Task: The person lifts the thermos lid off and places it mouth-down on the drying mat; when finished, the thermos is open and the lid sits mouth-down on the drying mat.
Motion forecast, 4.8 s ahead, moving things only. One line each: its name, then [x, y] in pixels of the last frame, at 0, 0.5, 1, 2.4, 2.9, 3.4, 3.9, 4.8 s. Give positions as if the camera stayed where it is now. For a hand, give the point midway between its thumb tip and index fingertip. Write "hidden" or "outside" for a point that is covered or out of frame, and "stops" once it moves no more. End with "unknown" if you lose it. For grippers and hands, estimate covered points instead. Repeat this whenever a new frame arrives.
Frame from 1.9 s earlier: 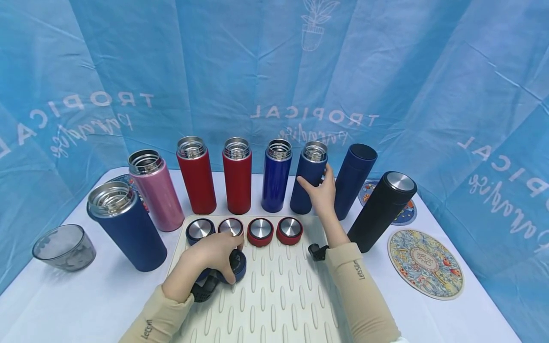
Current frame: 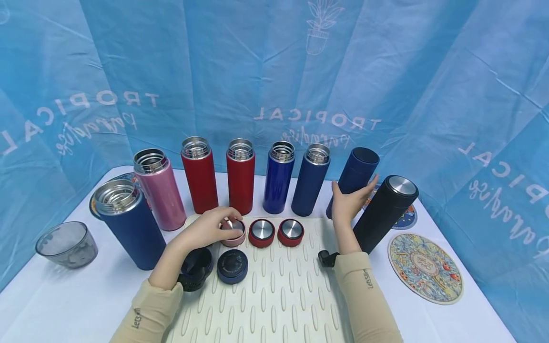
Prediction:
matte navy thermos: [354, 182] [354, 181] [349, 181] [312, 213] [309, 220] [306, 224] [305, 224] [310, 221]
navy lid with matte dark top: [365, 159] [364, 158] [358, 150] [264, 203] [254, 220] [251, 224] [249, 225] [253, 221]
left hand: [237, 226] [233, 227] [233, 228] [233, 233] [244, 217] [248, 225] stops
right hand: [349, 176] [349, 174] [343, 169] [282, 208] [274, 221] stops

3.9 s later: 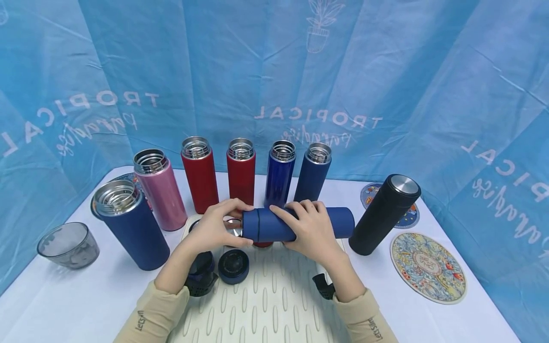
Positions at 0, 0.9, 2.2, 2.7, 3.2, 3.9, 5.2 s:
left hand: [248, 224] [250, 221] [250, 219] [248, 211] [250, 219] [250, 213] [250, 218]

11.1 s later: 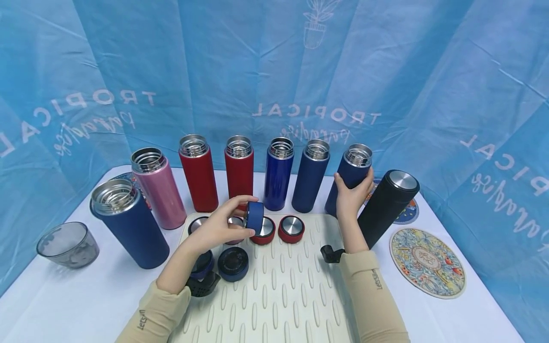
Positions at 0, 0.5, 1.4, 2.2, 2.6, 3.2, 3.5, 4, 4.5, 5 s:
navy lid with matte dark top: [254, 216] [257, 221] [269, 253] [270, 259] stops
black thermos: [382, 214] [382, 214] [382, 214] [382, 214] [382, 214] [379, 216] [379, 216] [367, 215] [333, 216] [313, 220]
black lid with steel top: [401, 184] [401, 184] [401, 184] [401, 184] [401, 184] [401, 185] [401, 185] [374, 186] [313, 195] [275, 210]
left hand: [251, 214] [254, 220] [267, 253] [269, 259] [269, 258] [269, 254] [263, 238] [257, 229] [254, 223] [252, 219]
right hand: [347, 169] [347, 170] [344, 174] [416, 173] [400, 185] [373, 202] [370, 204] [355, 202] [315, 208] [288, 216]

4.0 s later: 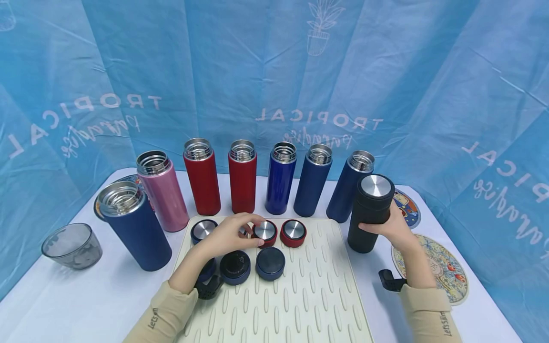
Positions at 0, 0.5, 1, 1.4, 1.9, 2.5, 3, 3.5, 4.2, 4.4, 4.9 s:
black thermos: [369, 219] [336, 219] [315, 223] [311, 225] [311, 229] [312, 226] [311, 226] [310, 222] [314, 221] stops
black lid with steel top: [376, 191] [316, 198] [278, 212] [264, 219] [260, 225] [258, 225] [256, 225] [255, 224] [257, 223] stops
left hand: [259, 232] [257, 226] [254, 222] [254, 219] [258, 225] [256, 226] [254, 224] [253, 217] stops
right hand: [357, 206] [317, 211] [290, 219] [279, 222] [275, 225] [274, 224] [273, 224] [272, 222] [275, 221] stops

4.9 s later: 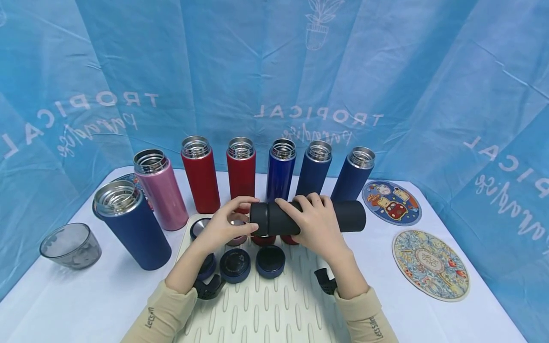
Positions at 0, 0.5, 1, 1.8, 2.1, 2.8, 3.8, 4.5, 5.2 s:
black thermos: [316, 217] [316, 218] [316, 218] [317, 218] [317, 218] hidden [317, 217] [320, 216] [331, 200]

